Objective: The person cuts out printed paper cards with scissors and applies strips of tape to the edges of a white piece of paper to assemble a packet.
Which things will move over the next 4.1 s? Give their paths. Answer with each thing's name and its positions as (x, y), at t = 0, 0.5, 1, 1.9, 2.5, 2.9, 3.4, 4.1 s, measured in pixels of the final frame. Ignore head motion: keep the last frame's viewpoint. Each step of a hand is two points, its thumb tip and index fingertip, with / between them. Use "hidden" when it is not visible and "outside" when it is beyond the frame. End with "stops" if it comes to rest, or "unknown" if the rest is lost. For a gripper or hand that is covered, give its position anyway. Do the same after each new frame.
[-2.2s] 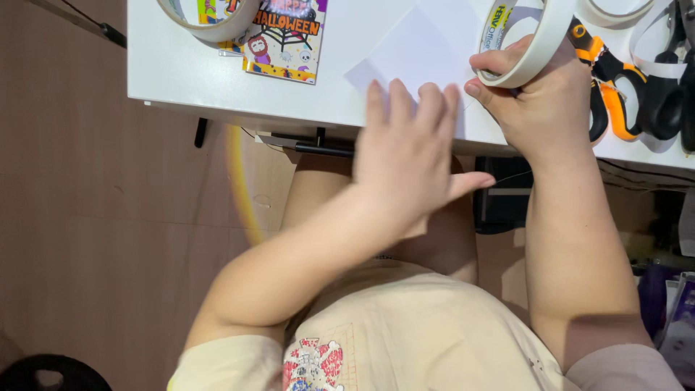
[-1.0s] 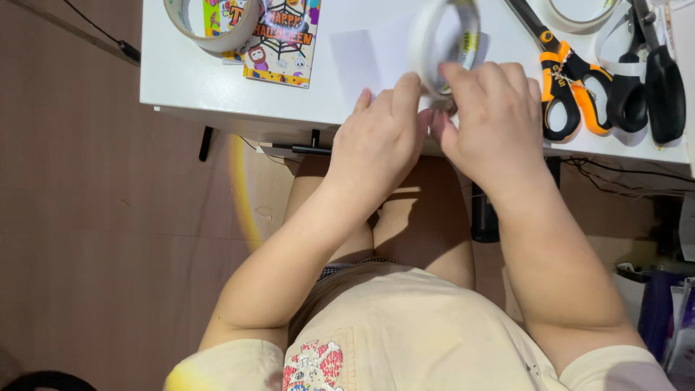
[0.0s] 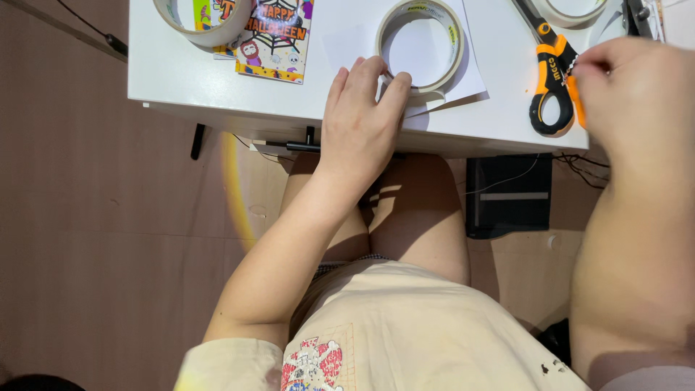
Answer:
wider white tape roll: (420, 47) (414, 49) (413, 53) (415, 52) (411, 51) (408, 46) (403, 49) (403, 49)
orange and black scissors: (555, 60) (553, 57) (566, 83) (474, 185) (465, 186) (495, 190) (559, 131) (549, 77)
small string of beads: (571, 67) (560, 78) (546, 91) (546, 91) (546, 91) (546, 91) hidden hidden
left hand: (383, 91)/(399, 82) (387, 91)/(404, 86) (395, 97)/(411, 90) (391, 101)/(411, 90) (387, 101)/(407, 88) (392, 91)/(404, 79) (442, 137)/(438, 111) (450, 114)/(450, 97)
right hand: (594, 62)/(589, 56) (559, 101)/(562, 46) (561, 134)/(587, 80) (513, 211)/(447, 201) (501, 214)/(443, 202) (525, 223)/(476, 202) (563, 180)/(572, 129) (553, 121)/(559, 70)

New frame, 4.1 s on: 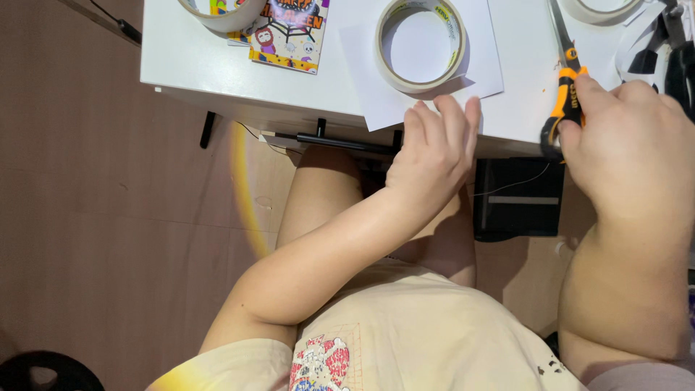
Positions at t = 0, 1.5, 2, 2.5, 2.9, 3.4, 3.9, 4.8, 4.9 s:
white paper with Halloween print: (424, 63) (413, 50) (431, 88) (424, 116) (423, 116) (423, 117) (433, 109) (428, 104) (427, 103)
wider white tape roll: (421, 46) outside (552, 19) (500, 4) (494, 6) (490, 8) outside outside outside
left hand: (466, 113)/(467, 95) (409, 90)/(403, 73) (415, 124)/(410, 122) (388, 115)/(398, 109) (386, 102)/(403, 89) (394, 102)/(407, 81) (391, 100)/(405, 81) stops
right hand: (573, 125)/(583, 72) (448, 39)/(467, 24) (487, 54)/(510, 35) (440, 63)/(451, 51) (438, 67)/(444, 55) (438, 67)/(441, 55) (466, 46)/(480, 37) (472, 48)/(483, 35) (473, 47)/(482, 35)

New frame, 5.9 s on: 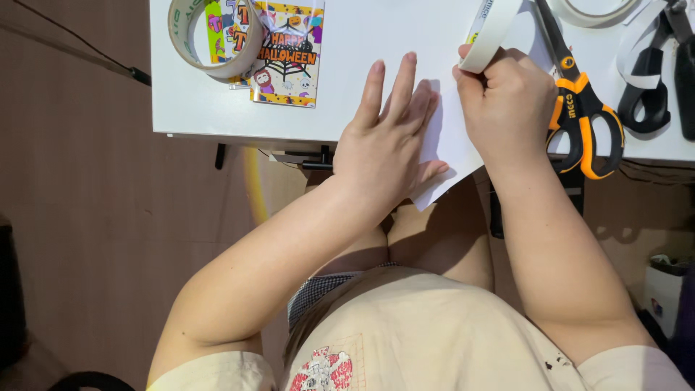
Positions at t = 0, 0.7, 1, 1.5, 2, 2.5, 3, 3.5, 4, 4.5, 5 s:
white paper with Halloween print: (443, 141) (447, 125) (442, 121) (444, 127) (443, 129) (442, 131) (446, 133) (451, 136) (445, 142) (441, 123) (437, 112)
wider white tape roll: (491, 24) (422, 42) (422, 42) (431, 40) (414, 54) (412, 56) (412, 51) (413, 46) (416, 53) (618, 35) (624, 34)
orange and black scissors: (573, 87) (571, 87) (563, 104) (488, 195) (490, 165) (489, 163) (584, 146) (581, 103) (575, 103) stops
left hand: (445, 170)/(432, 87) (401, 132)/(399, 110) (392, 110)/(387, 104) (396, 106)/(420, 84) (405, 110)/(412, 103) (416, 117)/(418, 114) (420, 112)/(449, 75) (440, 125)/(474, 96) (438, 133)/(433, 130) (404, 147)/(403, 119) (434, 157)/(433, 110)
right hand: (460, 67)/(462, 51) (573, 136)/(597, 105) (569, 159)/(588, 117) (544, 237)/(465, 201) (539, 189)/(469, 183) (538, 189)/(475, 181) (569, 192)/(594, 148) (583, 153)/(596, 99) (459, 82)/(447, 73) (571, 77)/(588, 30) (458, 116)/(455, 89)

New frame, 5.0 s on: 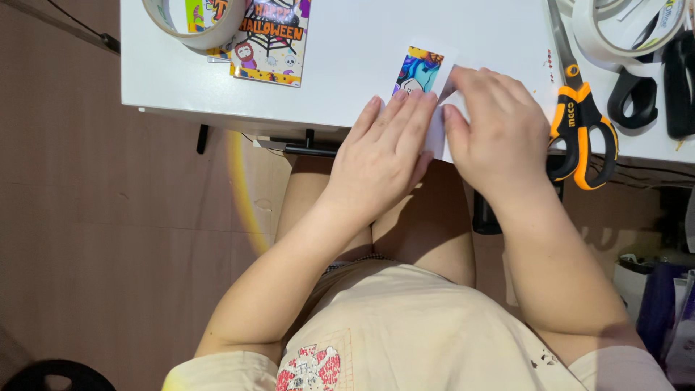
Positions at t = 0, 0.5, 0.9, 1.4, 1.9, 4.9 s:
white paper with Halloween print: (432, 98) (424, 99) (424, 98) (425, 101) (423, 63) (437, 74)
left hand: (427, 144)/(429, 94) (395, 111)/(411, 74) (390, 94)/(403, 76) (392, 60)/(408, 46) (412, 11)/(422, 6) (410, 139)/(398, 114)
right hand: (454, 103)/(453, 74) (435, 109)/(431, 84) (437, 108)/(432, 86) (438, 108)/(432, 86) (438, 63)/(436, 33) unknown

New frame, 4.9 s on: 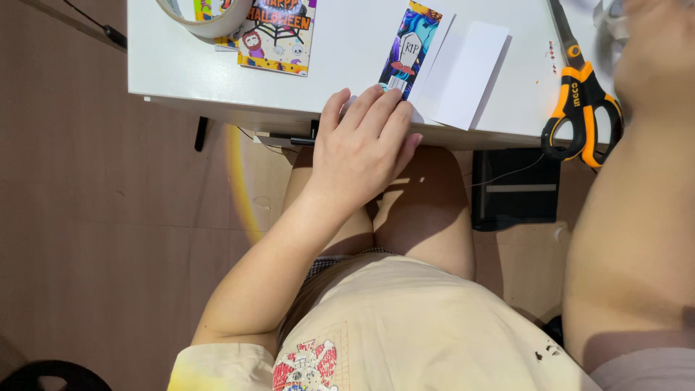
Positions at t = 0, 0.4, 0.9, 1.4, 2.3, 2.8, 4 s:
white paper with Halloween print: (443, 65) (445, 61) (445, 61) (443, 69) (428, 81) (429, 81) (432, 75)
narrow white tape roll: hidden (466, 68) (469, 80) (574, 16) (477, 27) (472, 31) (502, 25)
left hand: (416, 129)/(405, 105) (427, 116)/(367, 41) (423, 107)/(422, 88) (405, 116)/(410, 110) (380, 127)/(399, 120) (380, 125)/(401, 119) (389, 122)/(409, 112)

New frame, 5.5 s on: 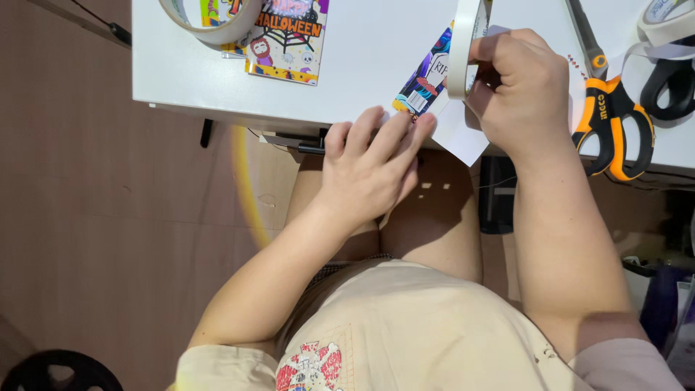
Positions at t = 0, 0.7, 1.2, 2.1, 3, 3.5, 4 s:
white paper with Halloween print: (451, 98) (443, 125) (446, 121) (446, 121) (451, 123) (449, 119) (469, 128)
narrow white tape roll: (469, 38) (466, 37) (499, 18) (506, 21) (507, 25) (506, 26) (537, 29)
left hand: (410, 151)/(427, 116) (430, 112)/(433, 56) (430, 118)/(437, 59) (427, 117)/(437, 61) (452, 126)/(467, 71) (421, 179)/(430, 134) (463, 120)/(471, 69)
right hand: (480, 81)/(465, 54) (446, 97)/(454, 81) (460, 71)/(477, 54) (465, 63)/(480, 54) (471, 59)/(480, 58) (467, 63)/(480, 55) (488, 60)/(498, 46)

